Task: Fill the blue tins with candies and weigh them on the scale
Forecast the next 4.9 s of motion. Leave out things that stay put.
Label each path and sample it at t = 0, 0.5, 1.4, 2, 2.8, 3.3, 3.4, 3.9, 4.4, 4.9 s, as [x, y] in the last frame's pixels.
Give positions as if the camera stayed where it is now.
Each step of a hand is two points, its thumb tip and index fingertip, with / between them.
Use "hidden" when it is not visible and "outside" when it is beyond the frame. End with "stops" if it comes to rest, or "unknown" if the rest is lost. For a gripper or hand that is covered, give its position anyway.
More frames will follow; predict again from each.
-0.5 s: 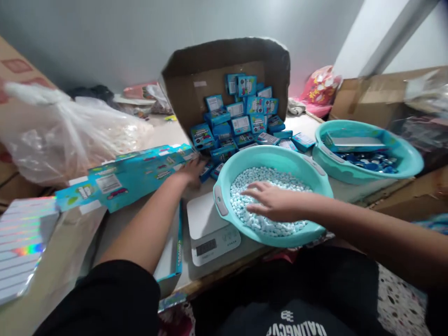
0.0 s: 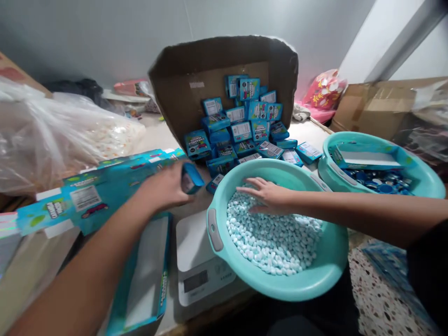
blue candy tin: [192, 178] [237, 204] [237, 195] [251, 198] [243, 197] [263, 206] [261, 208] [264, 208] [263, 212] [262, 211]
left hand: [192, 194]/[185, 165] [241, 216]/[220, 176] [254, 201]/[240, 189] [249, 208]/[246, 191] [257, 204]/[244, 188] [257, 220]/[257, 202] [258, 221]/[258, 202] [259, 222]/[259, 203] stops
right hand: [250, 211]/[237, 191] [270, 233]/[256, 224] [265, 197]/[264, 196] [259, 206]/[265, 217] [254, 181]/[249, 192] [285, 160]/[285, 165] [284, 162]/[284, 168] [278, 167]/[276, 174] [275, 163]/[272, 179] [279, 161]/[265, 183]

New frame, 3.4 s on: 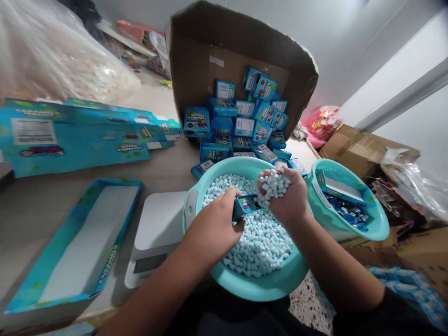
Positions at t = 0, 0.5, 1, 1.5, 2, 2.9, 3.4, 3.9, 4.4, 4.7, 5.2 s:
blue candy tin: [244, 206] [247, 207] [245, 211] [244, 209] [244, 208] [236, 202] [236, 203] [238, 207] [240, 197] [231, 189] [230, 187]
left hand: [238, 218]/[243, 199] [238, 220]/[244, 201] [237, 221]/[246, 203] [240, 221]/[247, 201] [240, 220]/[245, 202] [241, 211]/[236, 192] [243, 216]/[237, 196] [245, 217]/[238, 197] [243, 210]/[238, 192] [239, 202]/[229, 185] [233, 200]/[228, 183]
right hand: [281, 168]/[279, 174] [274, 170]/[270, 176] [273, 165]/[266, 180] [279, 164]/[259, 181] [263, 179]/[257, 171] [256, 191]/[250, 191] [253, 190]/[252, 190] [257, 198]/[256, 200] [253, 182]/[252, 177] [230, 211]/[231, 204] [216, 210]/[212, 230]

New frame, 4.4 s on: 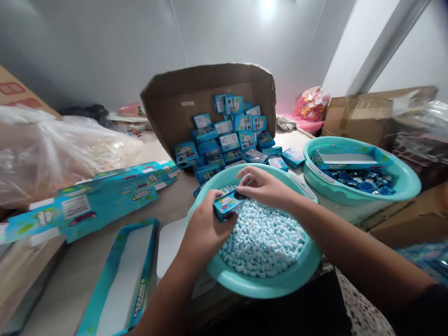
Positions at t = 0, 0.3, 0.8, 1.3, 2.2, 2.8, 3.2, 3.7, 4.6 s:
blue candy tin: [229, 203] [217, 198] [219, 197] [212, 195] [226, 205] [225, 210] [226, 210] [218, 207] [213, 204]
left hand: [235, 213]/[227, 199] [228, 208]/[214, 196] [225, 208]/[216, 194] [223, 203]/[205, 186] [227, 215]/[225, 197] [231, 219]/[229, 202] [231, 216]/[228, 200] [228, 210]/[220, 196] [226, 209]/[216, 194]
right hand: [236, 186]/[236, 182] [231, 220]/[233, 213] [218, 223]/[219, 242] unknown

